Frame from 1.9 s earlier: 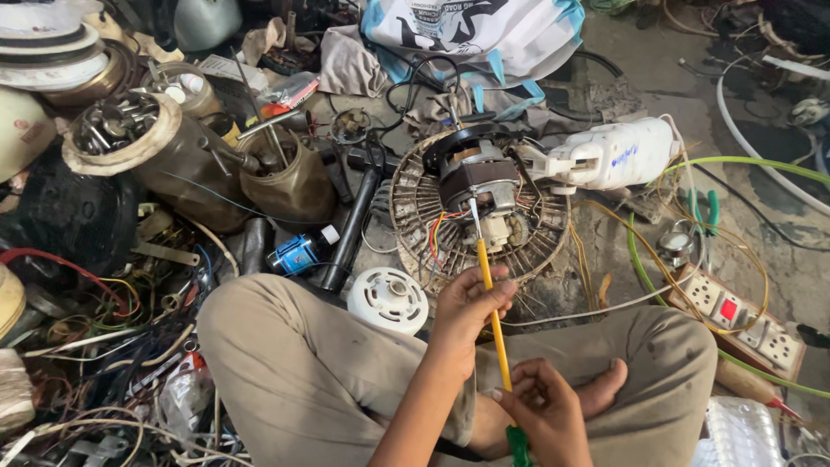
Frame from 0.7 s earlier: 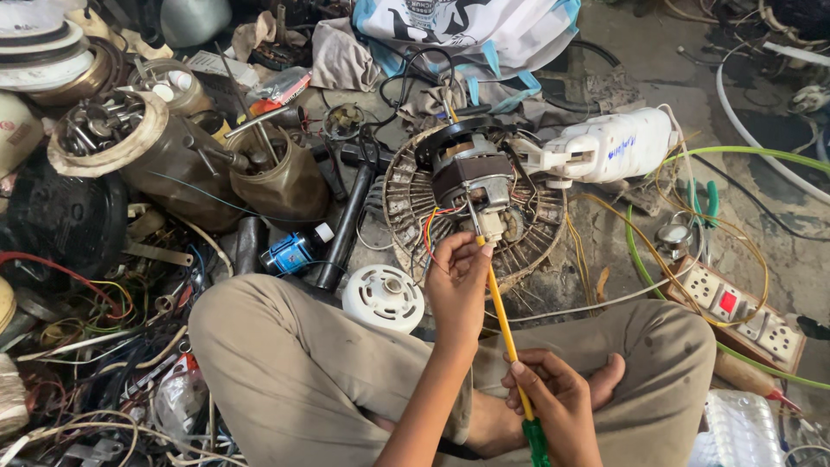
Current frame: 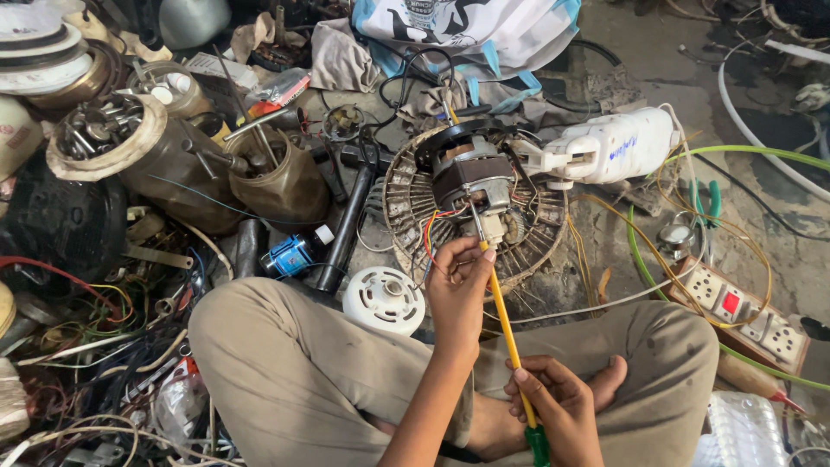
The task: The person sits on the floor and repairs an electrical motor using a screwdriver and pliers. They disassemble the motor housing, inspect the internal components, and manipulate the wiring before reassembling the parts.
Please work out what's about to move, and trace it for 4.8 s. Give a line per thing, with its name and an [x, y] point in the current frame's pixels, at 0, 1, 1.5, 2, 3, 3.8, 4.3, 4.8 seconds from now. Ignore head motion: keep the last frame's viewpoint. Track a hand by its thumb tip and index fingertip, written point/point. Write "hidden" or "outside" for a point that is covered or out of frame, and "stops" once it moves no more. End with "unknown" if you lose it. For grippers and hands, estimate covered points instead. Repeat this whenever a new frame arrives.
long yellow screwdriver with green handle: [508, 337] [506, 335] [506, 333] [506, 331] [502, 334] [505, 337] [557, 381] [558, 375]
left hand: [489, 253]/[480, 243] [489, 249]/[477, 240] [490, 250]/[477, 241] [481, 250]/[480, 238] [482, 239]/[488, 238] [489, 249]/[493, 254] [471, 191]/[459, 197] [465, 196]/[458, 208]
right hand: [523, 373]/[512, 365] [522, 370]/[508, 366] [521, 372]/[506, 368] [509, 373]/[518, 364] [522, 368]/[514, 351] [502, 378]/[518, 360] [561, 425]/[568, 413] [560, 411]/[565, 404]

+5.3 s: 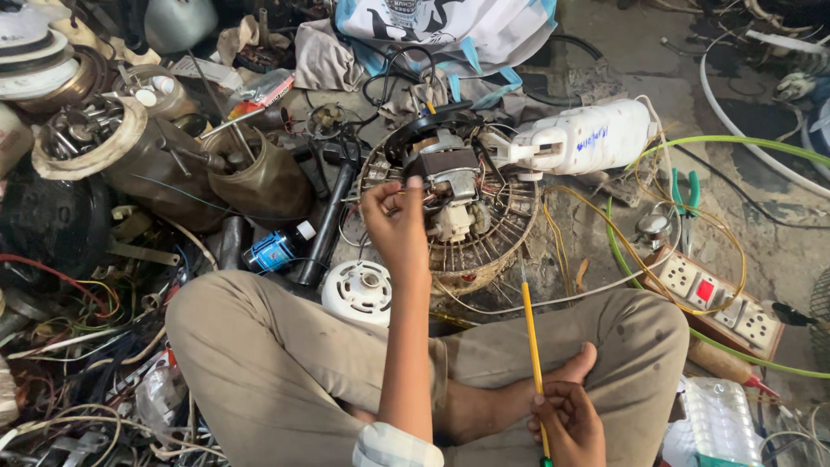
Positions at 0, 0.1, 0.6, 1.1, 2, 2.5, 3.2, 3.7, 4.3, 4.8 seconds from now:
long yellow screwdriver with green handle: [536, 361] [535, 362] [535, 361] [534, 361] [534, 364] [535, 369] [538, 373] [575, 371] [592, 380] [555, 381]
left hand: [414, 184]/[398, 191] [437, 186]/[404, 187] [439, 184]/[426, 187] [443, 193]/[429, 195] [452, 204]/[438, 211] [412, 246]/[405, 245] [400, 264]/[406, 249] [500, 289]/[494, 283] [545, 279]/[536, 276] [540, 337]/[553, 349]
right hand: [538, 398]/[543, 390] [538, 397]/[542, 389] [538, 399]/[542, 392] [538, 399]/[541, 392] [537, 401]/[540, 393] [540, 401]/[540, 393] [542, 402]/[543, 392] [586, 428]/[587, 403] [599, 429]/[600, 402] [576, 432]/[568, 406]

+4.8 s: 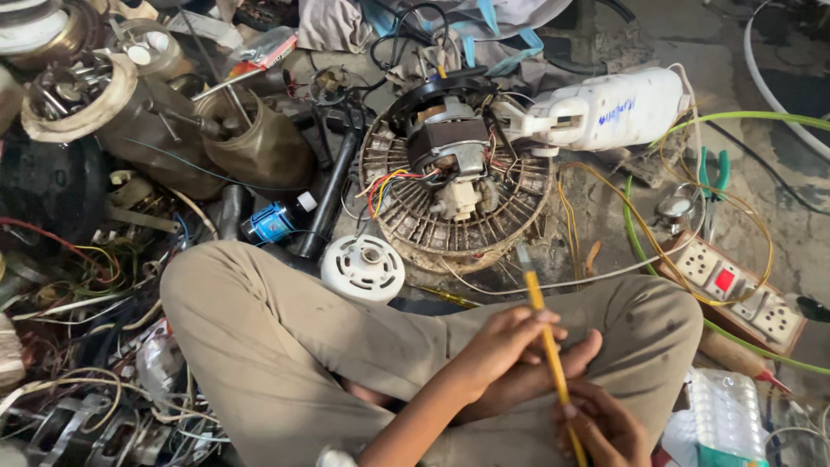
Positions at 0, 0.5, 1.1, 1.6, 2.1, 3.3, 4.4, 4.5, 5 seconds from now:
long yellow screwdriver with green handle: [554, 361] [515, 347] [593, 329] [586, 328] [570, 318] [604, 270] [641, 232] [646, 204] [648, 140]
fan motor on white mount: [449, 143] [449, 143] [432, 137] [452, 117] [456, 94] [443, 100] stops
left hand: [540, 316]/[553, 328] [498, 269]/[511, 289] [469, 190]/[416, 183] [486, 174]/[428, 155] [485, 142]/[460, 73] [502, 141]/[397, 112] [493, 132]/[399, 111] [491, 129]/[397, 111] [485, 136]/[407, 101]
right hand: [574, 411]/[567, 385] [540, 439]/[532, 423] [571, 423]/[571, 405] [568, 403]/[565, 394] [562, 410]/[560, 387] [701, 378]/[710, 356] [759, 319]/[803, 304] [774, 298]/[809, 282] outside

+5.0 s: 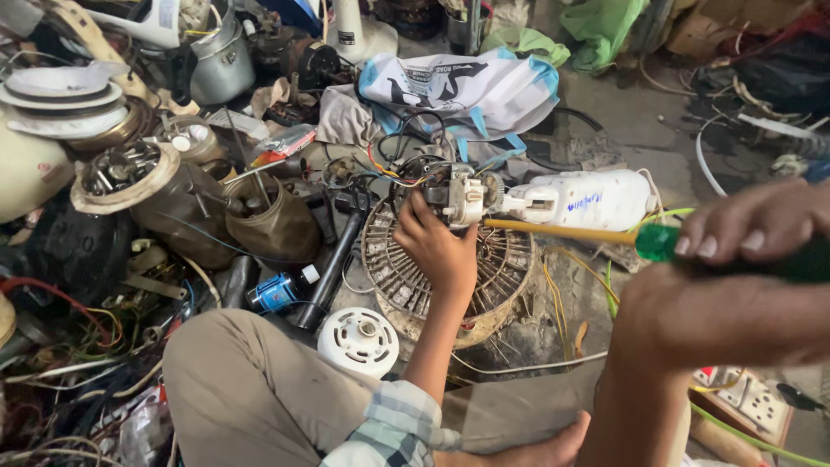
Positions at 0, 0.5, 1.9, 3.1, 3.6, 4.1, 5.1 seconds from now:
long yellow screwdriver with green handle: [597, 235] [603, 229] [589, 244] [659, 266] [661, 282] [659, 291] [631, 273]
left hand: [478, 223]/[414, 191] [475, 222]/[412, 190] [478, 221]/[415, 189] [484, 232]/[428, 192] [490, 232]/[429, 186] [485, 232]/[429, 184] [562, 248]/[572, 249]
right hand: outside/[749, 253] outside/[778, 259] [786, 300]/[737, 276] outside/[778, 285] [772, 336]/[744, 295] [745, 352]/[752, 324] [763, 315]/[770, 274]

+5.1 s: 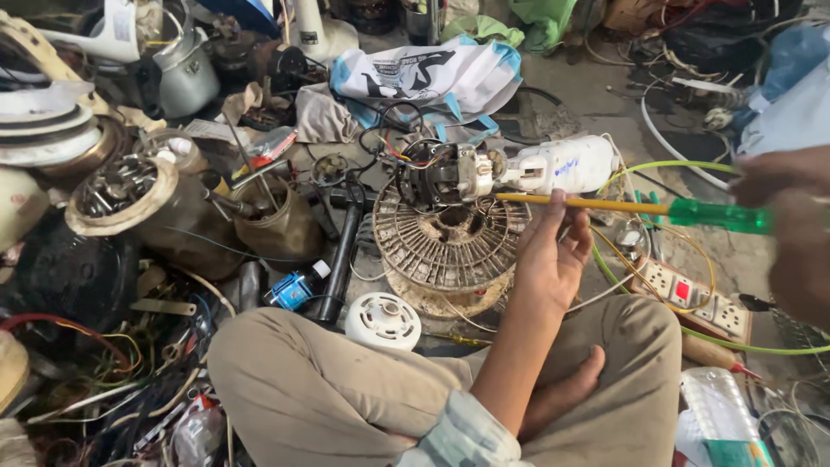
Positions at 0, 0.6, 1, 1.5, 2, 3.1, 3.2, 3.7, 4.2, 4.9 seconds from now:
long yellow screwdriver with green handle: [622, 206] [620, 209] [615, 202] [613, 205] [627, 203] [633, 218] [632, 214] [640, 229] [649, 245] [643, 250]
left hand: [556, 199]/[564, 200] [534, 198]/[541, 193] [527, 200]/[535, 194] [527, 202]/[535, 193] [530, 205]/[548, 198] [545, 201]/[555, 191] [540, 201]/[550, 198] [538, 208]/[542, 207] [539, 213]/[545, 210] [545, 204]/[547, 213]
right hand: [736, 212]/[736, 180] outside/[829, 261] outside/[804, 215] outside/[790, 226] [772, 218]/[775, 195] [770, 276]/[726, 224] [781, 261]/[722, 215] [795, 289]/[765, 244] [768, 291]/[780, 252] [770, 321]/[782, 264]

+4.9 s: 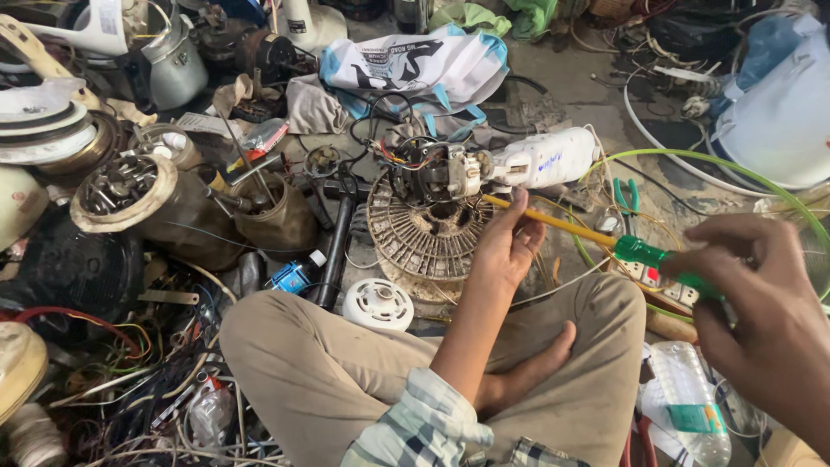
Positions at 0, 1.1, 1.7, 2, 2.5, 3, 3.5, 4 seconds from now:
long yellow screwdriver with green handle: [597, 237] [605, 245] [555, 283] [553, 308] [423, 370] [418, 356] stops
left hand: [520, 196]/[522, 204] [497, 182]/[519, 193] [493, 219]/[496, 237] [484, 245]/[487, 250] [381, 337]/[405, 330] [386, 334]/[409, 327] stops
right hand: [679, 294]/[684, 250] [693, 278]/[712, 232] [633, 371]/[610, 360] [656, 413]/[629, 374] [461, 202]/[471, 195] [463, 200]/[468, 199] [456, 202]/[463, 191] [456, 204]/[464, 192]

